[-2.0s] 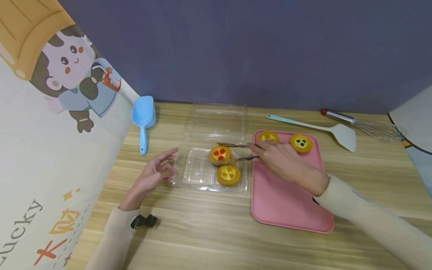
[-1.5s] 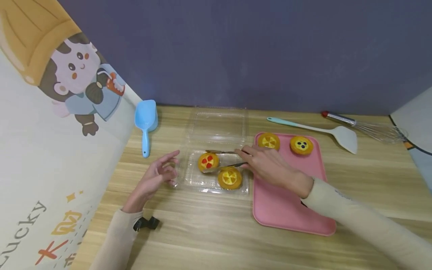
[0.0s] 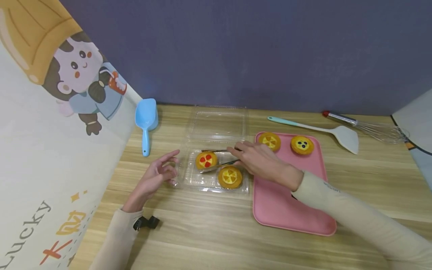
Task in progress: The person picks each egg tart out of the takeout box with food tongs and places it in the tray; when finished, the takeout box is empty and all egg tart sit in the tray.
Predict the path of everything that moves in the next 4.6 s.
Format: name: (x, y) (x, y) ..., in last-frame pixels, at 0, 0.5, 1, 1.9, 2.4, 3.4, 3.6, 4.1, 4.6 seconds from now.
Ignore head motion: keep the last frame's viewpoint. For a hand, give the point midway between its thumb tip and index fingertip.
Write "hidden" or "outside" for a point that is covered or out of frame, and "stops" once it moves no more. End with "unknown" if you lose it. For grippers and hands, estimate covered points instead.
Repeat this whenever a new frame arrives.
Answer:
metal food tongs: (225, 157) (226, 158) (243, 151) (296, 164) (294, 170) (294, 171) (294, 171) (294, 168) (273, 160)
egg tart with red fruit topping: (207, 160) (206, 161) (218, 150) (269, 158) (267, 166) stops
right hand: (232, 157) (233, 158) (251, 154) (308, 167) (308, 176) (306, 176) (306, 175) (306, 172) (285, 163)

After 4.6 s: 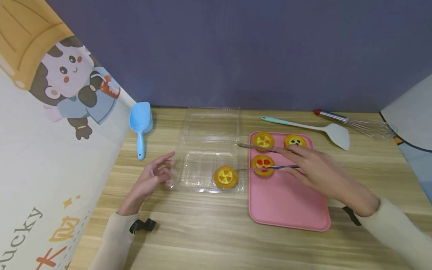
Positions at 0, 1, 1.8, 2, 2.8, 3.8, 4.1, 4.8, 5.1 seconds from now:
metal food tongs: (269, 158) (245, 167) (238, 163) (236, 162) (239, 163) (231, 162) (231, 162) (263, 154) (291, 152)
egg tart with yellow fruit topping: (225, 177) (225, 177) (219, 170) (217, 167) (219, 166) (212, 165) (212, 165) (236, 151) (263, 146)
right hand: (280, 161) (255, 166) (249, 163) (248, 163) (249, 163) (240, 162) (240, 163) (273, 158) (303, 156)

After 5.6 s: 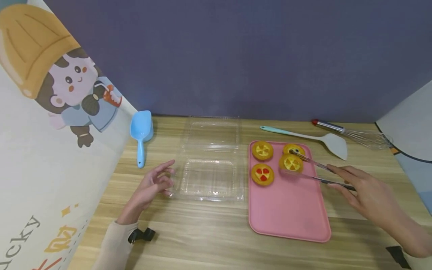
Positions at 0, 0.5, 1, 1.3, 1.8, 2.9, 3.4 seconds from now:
metal food tongs: (320, 173) (323, 184) (323, 184) (323, 184) (326, 182) (364, 192) (358, 190)
egg tart with yellow fruit topping: (292, 164) (295, 175) stops
right hand: (331, 176) (337, 188) (337, 189) (336, 189) (339, 188) (380, 196) (375, 197)

